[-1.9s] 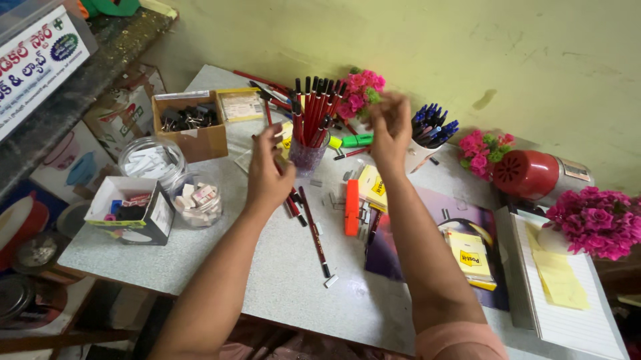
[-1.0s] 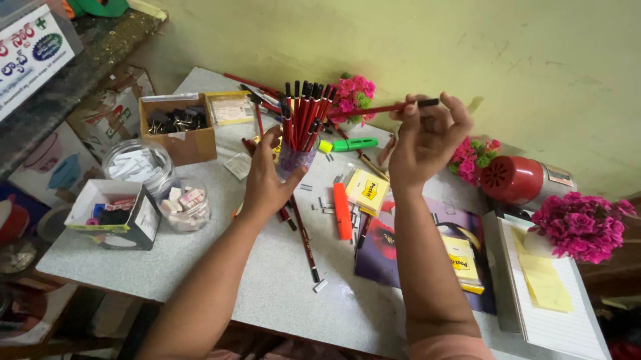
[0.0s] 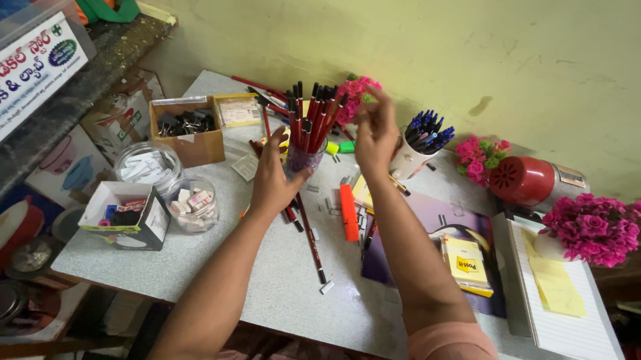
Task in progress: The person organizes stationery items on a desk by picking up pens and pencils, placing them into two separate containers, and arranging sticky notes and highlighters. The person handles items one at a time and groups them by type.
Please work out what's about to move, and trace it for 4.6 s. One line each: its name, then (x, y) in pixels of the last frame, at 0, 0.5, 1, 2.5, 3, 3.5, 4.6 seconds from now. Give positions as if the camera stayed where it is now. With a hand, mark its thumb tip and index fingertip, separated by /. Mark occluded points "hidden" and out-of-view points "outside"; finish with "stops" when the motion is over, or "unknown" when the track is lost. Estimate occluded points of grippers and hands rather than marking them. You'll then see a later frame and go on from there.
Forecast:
gold pen: (397, 184) (397, 184) (397, 184) (448, 193) (534, 148) (471, 135) hidden
left hand: (311, 170)/(280, 129) (317, 175)/(280, 129) (315, 173)/(283, 136) (303, 171)/(283, 141) (300, 171)/(286, 147) (299, 171)/(285, 146) (296, 168)/(284, 146)
right hand: (361, 116)/(365, 95) (331, 140)/(328, 135) (315, 130)/(315, 121) (429, 195)/(433, 192) (539, 144)/(542, 140) (457, 125)/(458, 121) (430, 175)/(432, 174)

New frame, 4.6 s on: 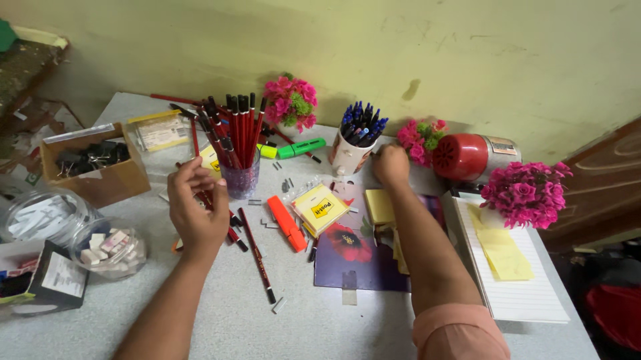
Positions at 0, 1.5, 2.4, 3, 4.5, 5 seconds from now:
pen with black cap: (374, 154) (378, 128) hidden hidden hidden hidden
white mug of blue pens: (352, 152) (361, 153) (402, 150) (395, 157) stops
green highlighter: (301, 148) (301, 148) (301, 148) (328, 162) (357, 154) (360, 152)
yellow highlighter: (264, 151) (264, 151) (264, 151) (264, 151) (345, 152) (346, 148)
left hand: (220, 180)/(198, 159) (373, 128)/(358, 93) (405, 175)/(377, 128) (314, 170)/(321, 158) (338, 139)/(331, 128) (287, 119)/(254, 92)
right hand: (377, 156)/(379, 154) (391, 131)/(389, 124) (457, 137)/(459, 126) (336, 168)/(321, 147) (362, 180)/(363, 175) (330, 180)/(333, 168)

